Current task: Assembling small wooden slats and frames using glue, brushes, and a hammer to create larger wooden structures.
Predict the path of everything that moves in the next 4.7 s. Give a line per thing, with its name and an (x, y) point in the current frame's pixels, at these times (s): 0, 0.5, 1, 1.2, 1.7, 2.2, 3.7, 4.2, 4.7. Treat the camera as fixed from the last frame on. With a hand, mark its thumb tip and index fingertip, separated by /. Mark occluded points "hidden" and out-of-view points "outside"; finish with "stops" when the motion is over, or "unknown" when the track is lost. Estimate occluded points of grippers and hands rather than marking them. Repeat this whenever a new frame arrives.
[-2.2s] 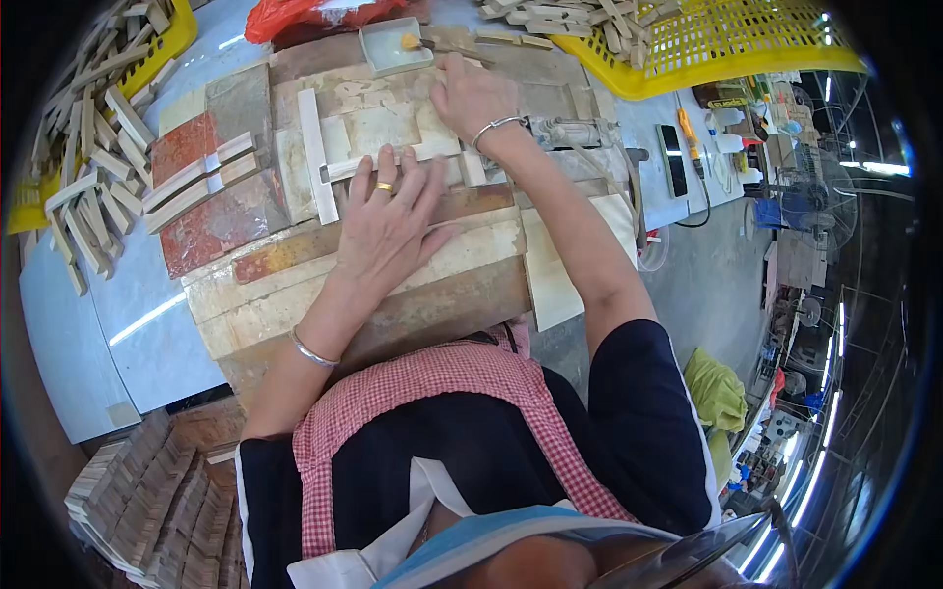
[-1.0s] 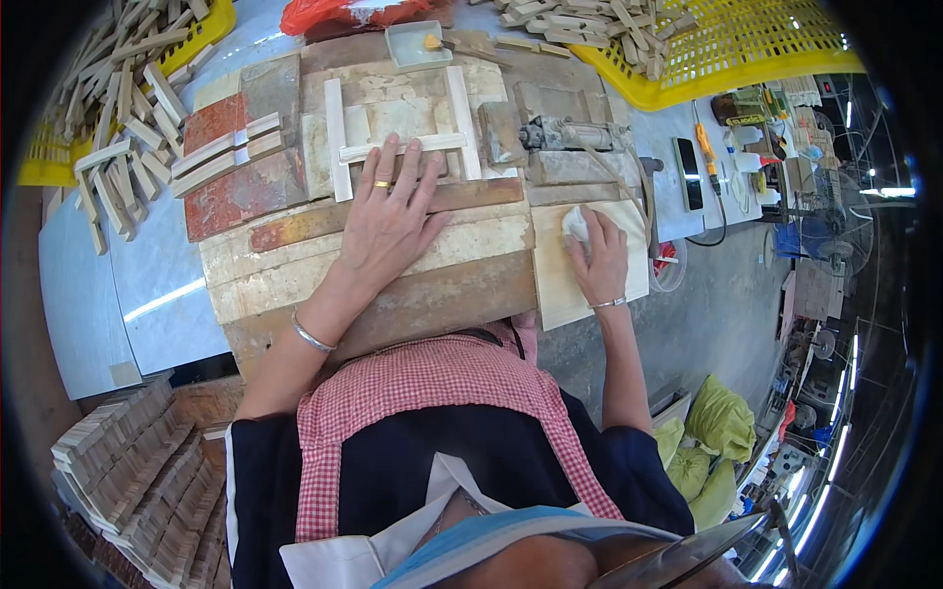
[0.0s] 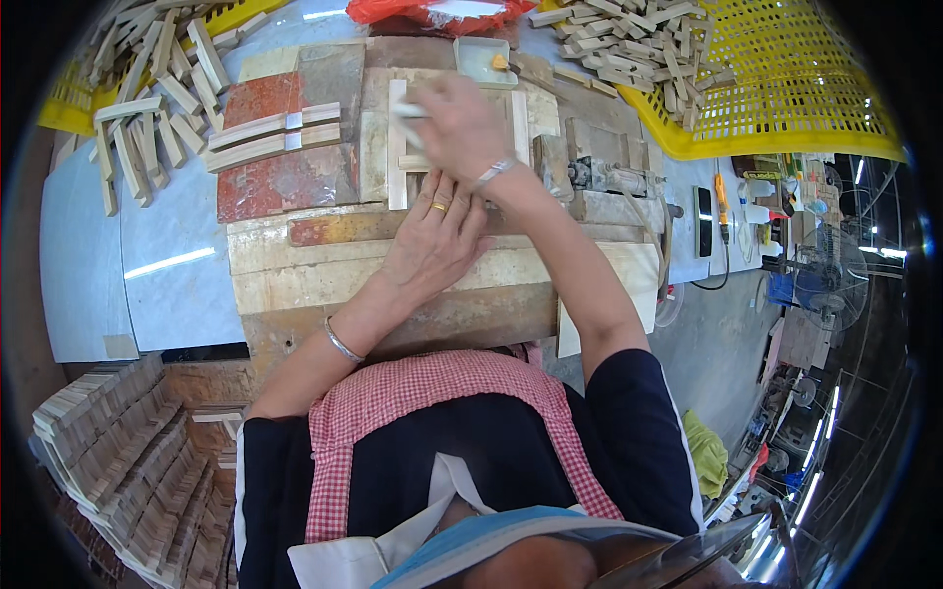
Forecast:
H-shaped wooden frame: (457, 159) (501, 118) (460, 145) (456, 139) (456, 160) stops
white cloth: (411, 115) (586, 260) (585, 254) (584, 255) (588, 208) (430, 152) (604, 280) stops
claw hammer: (670, 233) (670, 233) (670, 233) (670, 233) (670, 233) (670, 233) (699, 211) (557, 170) (533, 148)
left hand: (483, 231)/(479, 191) (481, 138)/(478, 129) (476, 187)/(479, 180) (477, 143)/(484, 126) (488, 214)/(474, 156) (484, 244)/(468, 186) (490, 230)/(476, 163) stops
right hand: (417, 121)/(411, 102) (583, 265)/(598, 242) (571, 267)/(592, 239) (572, 269)/(592, 237) (583, 221)/(594, 192) (440, 164)/(432, 137) (687, 233)/(691, 229) (565, 213)/(576, 181) (543, 194)/(549, 162)

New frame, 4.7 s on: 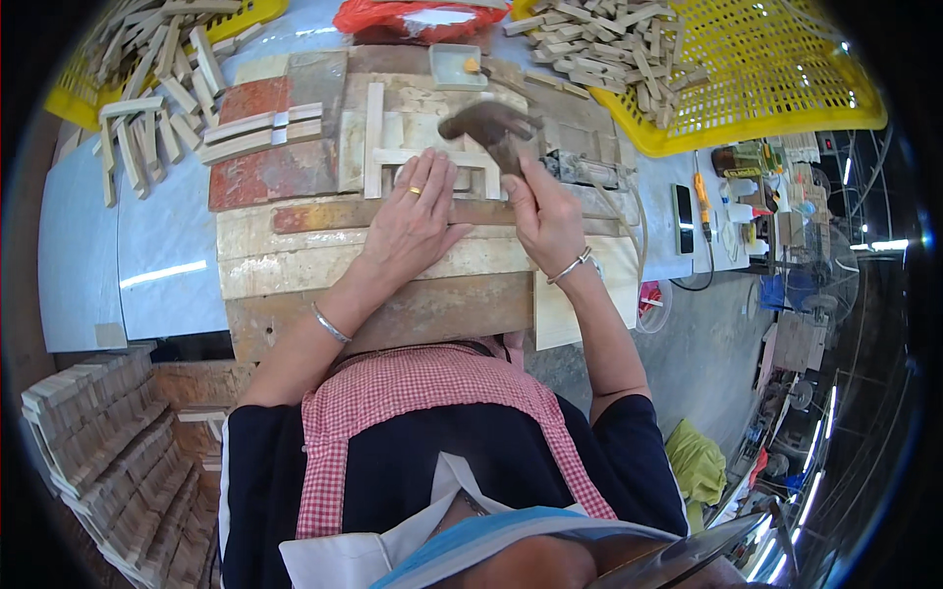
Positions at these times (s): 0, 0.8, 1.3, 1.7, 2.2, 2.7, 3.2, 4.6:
H-shaped wooden frame: (433, 156) (432, 155) (437, 147) (153, 374) (217, 434) (219, 431) (217, 433) hidden
claw hammer: (495, 135) (624, 166) (653, 219) hidden hidden hidden (649, 219) (649, 219)
notched wooden slat with glue: (262, 141) (262, 141) (262, 141) (262, 141) (262, 141) (248, 142) (260, 162) (374, 124)
left hand: (464, 227)/(449, 163) (466, 225)/(450, 162) (455, 156)/(441, 145) (174, 363)/(162, 354) (228, 426)/(221, 429) (228, 429)/(220, 428) (224, 433)/(209, 428) (370, 183)/(376, 152)
right hand: (511, 182)/(516, 153) (621, 205)/(626, 187) (647, 236)/(653, 228) (657, 220)/(660, 212) (631, 141)/(631, 126) (263, 163)/(250, 140) (243, 171)/(253, 147) (545, 84)/(540, 80)

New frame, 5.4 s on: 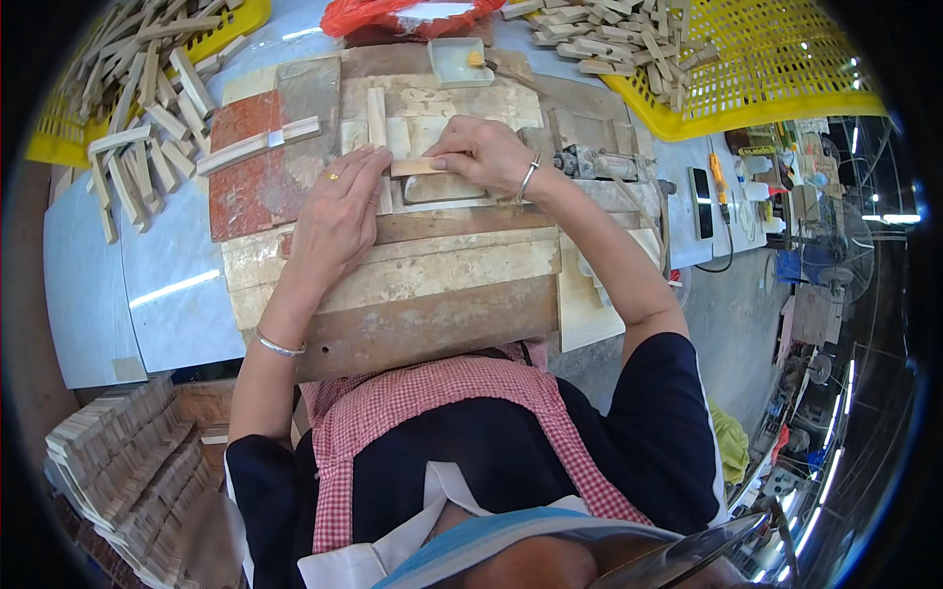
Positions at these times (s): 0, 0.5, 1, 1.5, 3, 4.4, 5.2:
notched wooden slat with glue: (258, 144) (258, 144) (258, 144) (258, 144) (258, 144) (258, 144) (507, 87)
wooden crossbar slat: (430, 165) (408, 161) hidden hidden (427, 163) (432, 170) (445, 166)
left hand: (374, 179)/(386, 149) (368, 204)/(372, 173) (451, 190)/(426, 165) (458, 188)/(430, 162) (497, 234)/(487, 177) (508, 238)/(495, 169) (501, 234)/(480, 157)
right hand: (435, 165)/(430, 155) (427, 156)/(431, 149) (453, 133)/(453, 128) (455, 124)/(458, 120) (435, 128)/(423, 141) (260, 109)/(265, 84) (481, 63)/(485, 37)

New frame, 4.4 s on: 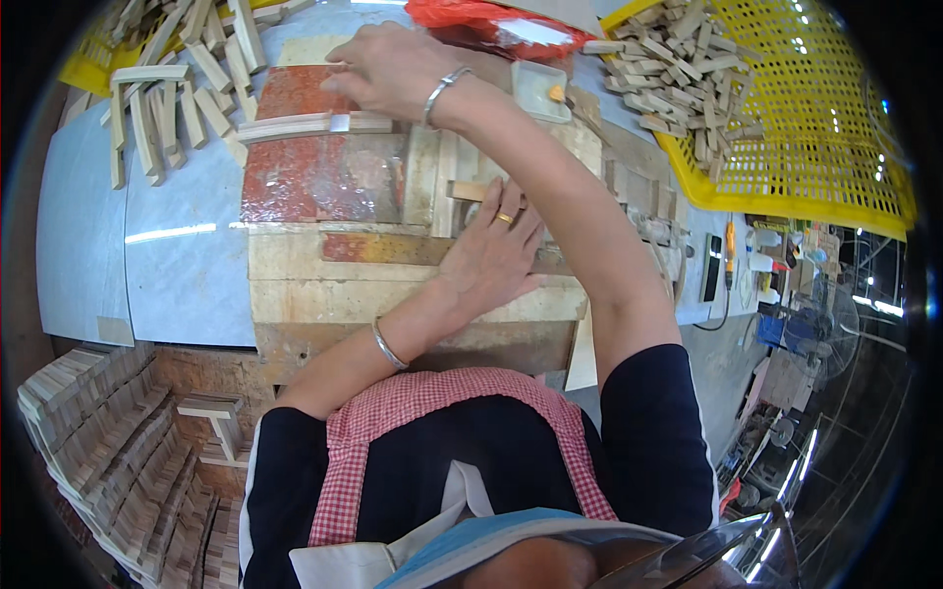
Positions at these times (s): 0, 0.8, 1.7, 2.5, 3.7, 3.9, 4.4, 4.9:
white cloth: hidden (624, 318) (624, 318) (624, 318) (450, 175) (506, 149) (614, 309) (616, 300)
notched wooden slat with glue: (446, 180) (446, 180) (446, 180) (457, 165) (440, 163) (448, 163) (449, 154) (450, 144)
notched wooden slat with glue: (314, 125) (586, 134) (562, 186) (558, 182) (558, 176) (564, 176) (610, 122) (561, 182)
wooden crossbar slat: (486, 193) (502, 194) (502, 194) (503, 192) (494, 193) (499, 192) (565, 146) (502, 180)
left hand: (544, 277)/(549, 208) (540, 272)/(540, 194) (533, 269)/(545, 199) (529, 272)/(560, 227) (510, 271)/(504, 230) (518, 257)/(519, 214) (548, 151)/(546, 146) (511, 248)/(515, 244)
right hand: (323, 82)/(333, 54) (567, 101)/(573, 74) (553, 132)/(567, 121) (576, 146)/(578, 133) (425, 180)/(430, 161) (484, 147)/(495, 132) (625, 289)/(628, 283) (599, 301)/(624, 276)

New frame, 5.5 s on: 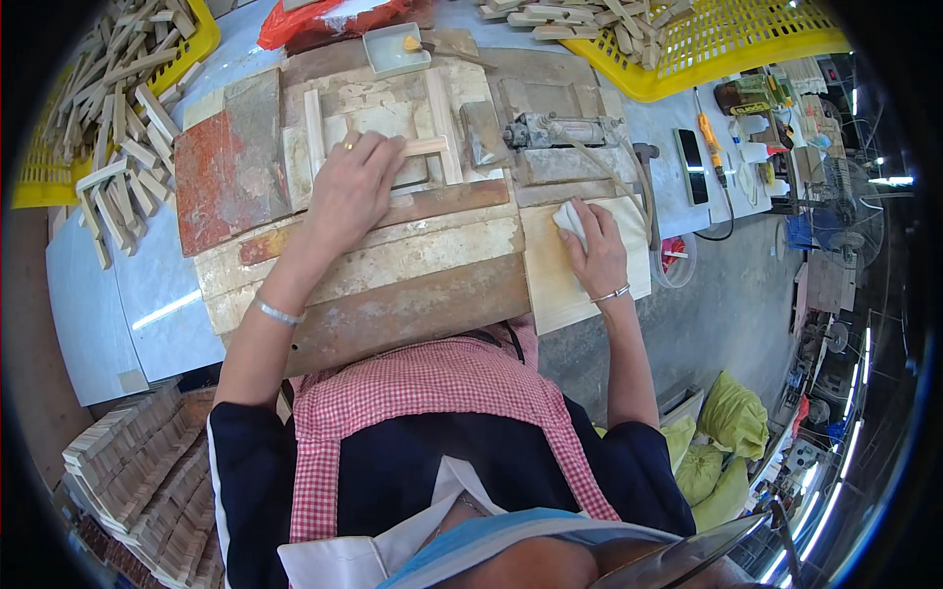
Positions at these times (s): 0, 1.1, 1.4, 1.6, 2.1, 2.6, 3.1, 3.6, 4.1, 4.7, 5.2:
white cloth: (569, 221) (326, 161) (312, 141) (332, 195) (469, 177) (525, 218) (586, 236) (581, 202) (575, 168) (588, 229) (588, 229)
notched wooden slat with glue: (315, 147) (319, 149) (323, 151) (318, 149) (312, 153) (314, 152) (261, 340) (254, 436) (255, 484) (252, 483) hidden
notched wooden slat with glue: (443, 125) (440, 117) (443, 118) (439, 123) (435, 128) (439, 129) (379, 33) (165, 426) (227, 437) (227, 440) hidden
wooden crossbar slat: (386, 149) (389, 157) (391, 156) (388, 155) (380, 152) (382, 153) (324, 72) (184, 439) (246, 450) (243, 454) hidden
left hand: (398, 161)/(399, 140) (435, 228)/(409, 189) (431, 221)/(409, 188) (430, 226)/(406, 186) (425, 218)/(400, 158) (419, 212)/(400, 157) (306, 94)/(305, 80) (192, 439)/(186, 434) (251, 447)/(242, 447) (236, 445)/(224, 447) (106, 249)/(103, 246)
right hand: (564, 232)/(576, 198) (349, 167)/(326, 161) (328, 143)/(311, 135) (349, 184)/(334, 172) (474, 172)/(464, 158) (519, 214)/(515, 196) (585, 226)/(591, 204) (455, 96)/(444, 77) (568, 155)/(568, 129) (496, 142)/(495, 113) (176, 137)/(191, 117)

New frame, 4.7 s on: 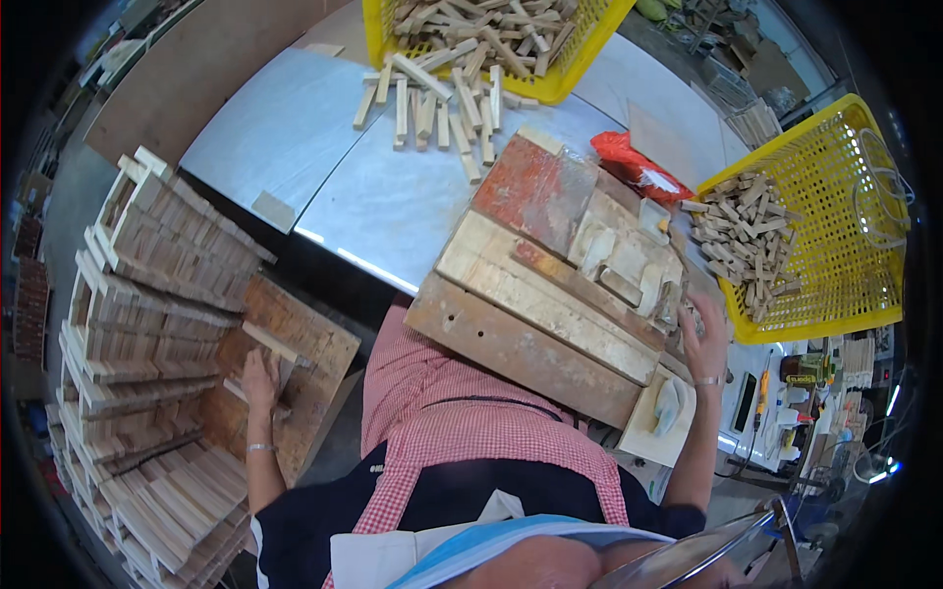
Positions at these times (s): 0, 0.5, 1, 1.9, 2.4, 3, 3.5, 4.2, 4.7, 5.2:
notched wooden slat: (401, 110) (401, 110) (401, 110) (515, 192) (524, 197) (543, 199) stops
notched wooden slat: (486, 133) (486, 133) (456, 140) (552, 179) (545, 184) (551, 194) stops
notched wooden slat: (464, 150) (464, 150) (464, 150) (464, 150) (464, 150) (464, 150) (421, 178) (428, 143) (504, 221) (502, 226)
notched wooden slat: (495, 97) (495, 97) (495, 97) (495, 97) (495, 97) (495, 97) (487, 101) (560, 110) (565, 160) (562, 181)
left hand: (271, 357)/(259, 346) (369, 121)/(361, 115) (386, 150)/(380, 152) (507, 197)/(512, 205) (507, 195)/(503, 190) (531, 204)/(532, 184) (451, 130)/(433, 111) (436, 146)/(425, 121) (516, 229)/(510, 198) (500, 236)/(513, 209)
right hand: (682, 310)/(689, 295) (496, 131)/(506, 130) (458, 152)/(471, 141) (571, 210)/(571, 195) (567, 217)/(563, 202) (586, 214)/(571, 204) (496, 120)/(485, 108) (551, 118)/(578, 78) (575, 171)/(585, 159) (584, 201)/(583, 189)

